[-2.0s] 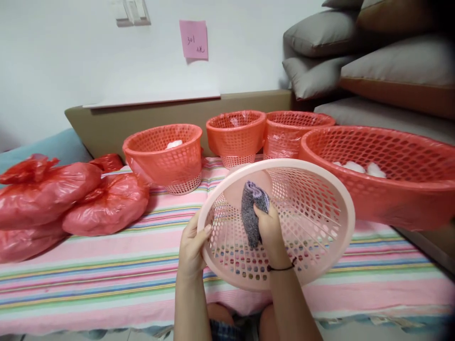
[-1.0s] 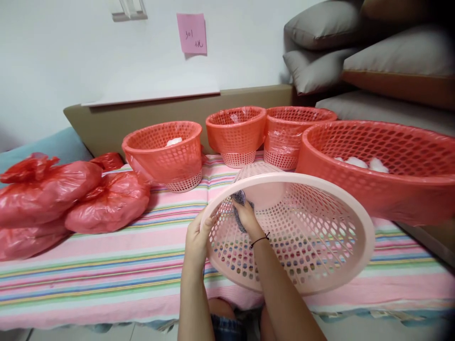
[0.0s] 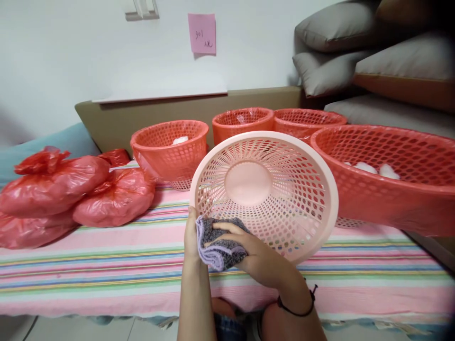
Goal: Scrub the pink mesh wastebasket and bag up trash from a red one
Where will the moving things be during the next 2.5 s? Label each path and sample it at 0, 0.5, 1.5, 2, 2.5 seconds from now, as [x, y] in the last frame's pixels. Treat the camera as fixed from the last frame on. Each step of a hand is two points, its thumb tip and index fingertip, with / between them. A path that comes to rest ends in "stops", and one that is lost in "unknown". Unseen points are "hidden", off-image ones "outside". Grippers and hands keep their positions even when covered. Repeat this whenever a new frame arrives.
pink mesh wastebasket: [264, 197] [270, 206] [276, 229] [281, 226] [292, 219]
gray and purple cleaning cloth: [220, 243] [264, 223] [255, 209] [249, 204] [247, 198]
left hand: [194, 200]/[218, 205] [195, 204]/[210, 194] [204, 213]/[213, 204] [222, 242]/[216, 242] [217, 208]/[218, 201]
right hand: [222, 261]/[203, 245] [262, 215]/[256, 203] [238, 199]/[240, 191] [245, 191]/[244, 187] [243, 186]/[240, 185]

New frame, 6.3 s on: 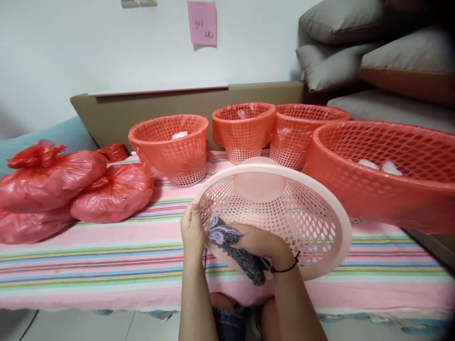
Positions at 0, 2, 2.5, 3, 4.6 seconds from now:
pink mesh wastebasket: [271, 218] [296, 229] [297, 231] [305, 229] [279, 198]
gray and purple cleaning cloth: [233, 246] [259, 197] [264, 196] [269, 195] [244, 249]
left hand: [195, 201]/[205, 198] [224, 220]/[224, 221] [224, 217]/[224, 213] [229, 208]/[231, 203] [206, 200]/[217, 195]
right hand: [229, 247]/[211, 235] [250, 194]/[253, 188] unknown

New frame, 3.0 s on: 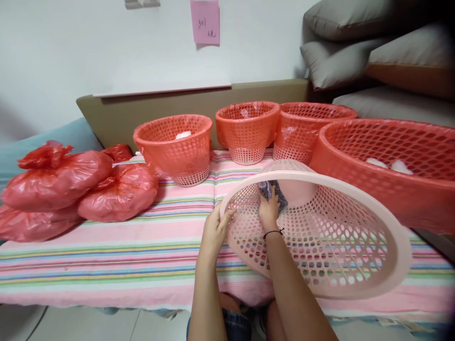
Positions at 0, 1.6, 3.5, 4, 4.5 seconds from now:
pink mesh wastebasket: [311, 228] [285, 197] hidden [270, 186] [287, 197]
gray and purple cleaning cloth: [273, 194] [249, 248] [222, 212] [232, 230] [244, 214]
left hand: [234, 207]/[235, 202] [210, 199]/[221, 194] unknown
right hand: [261, 191]/[270, 185] [239, 245]/[232, 241] [217, 217]/[214, 203] [231, 242]/[218, 233] unknown

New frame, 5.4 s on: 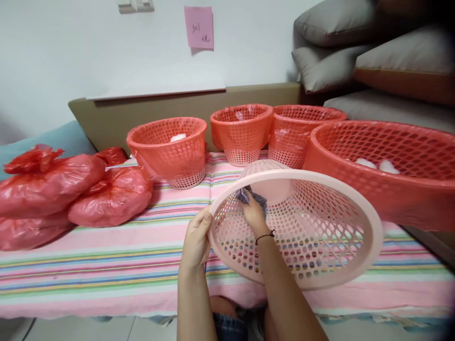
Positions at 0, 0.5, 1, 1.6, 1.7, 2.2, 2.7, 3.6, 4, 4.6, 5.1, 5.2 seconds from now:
pink mesh wastebasket: [292, 224] [284, 217] [268, 201] [274, 205] [278, 206] [293, 225] [274, 224] [281, 242] [264, 238] [264, 244] [275, 243] [276, 243]
gray and purple cleaning cloth: [252, 200] [242, 208] [224, 231] [259, 213] [267, 199] [259, 208] [255, 208] [249, 244] [244, 273] [282, 268] [269, 219] [260, 221]
left hand: [213, 212]/[220, 204] [204, 205]/[211, 198] [192, 203]/[199, 195] [198, 205]/[204, 197] [201, 205]/[206, 197] [223, 213]/[227, 206] [222, 221]/[217, 207] [229, 258]/[232, 266] [215, 267]/[221, 268] [215, 273]/[220, 269] [221, 283]/[220, 264] [219, 282]/[220, 264]
right hand: [241, 201]/[241, 188] [235, 209]/[232, 194] [220, 242]/[211, 230] [261, 205]/[255, 196] [267, 196]/[263, 184] [243, 208]/[245, 194] [235, 210]/[242, 197] [233, 259]/[232, 237] [231, 300]/[223, 266] [281, 291]/[272, 294] [263, 224]/[254, 205] [253, 227]/[242, 212]

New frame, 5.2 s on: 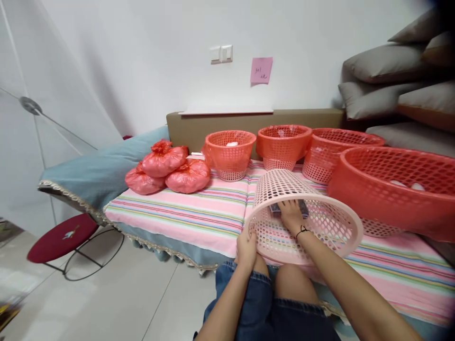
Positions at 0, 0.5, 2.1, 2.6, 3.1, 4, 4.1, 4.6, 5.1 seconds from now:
pink mesh wastebasket: [299, 217] [296, 215] [294, 212] [291, 214] [296, 215] [289, 215] [289, 216] [288, 213] [292, 212]
gray and purple cleaning cloth: [288, 207] [287, 208] [286, 252] [288, 219] [284, 219] [279, 219] [279, 225] [285, 243] [276, 246]
right hand: [282, 210]/[274, 199] [272, 206]/[273, 200] [288, 267]/[268, 255] [288, 210]/[282, 203] [285, 186]/[281, 178] [271, 228]/[262, 212] [272, 237]/[262, 218] [279, 258]/[262, 241] [285, 250]/[273, 236]

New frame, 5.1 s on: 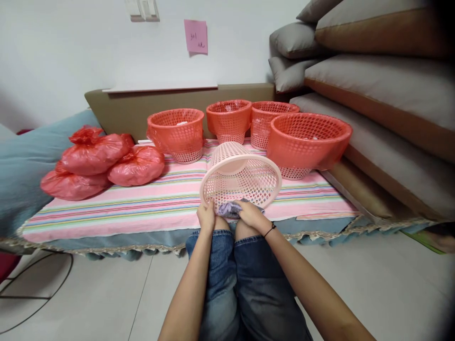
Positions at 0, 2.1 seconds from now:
pink mesh wastebasket: [239, 179] [243, 203]
gray and purple cleaning cloth: [230, 209] [232, 241]
left hand: [213, 199]/[213, 205] [201, 216]/[198, 213]
right hand: [237, 209]/[228, 203] [248, 246]/[222, 238]

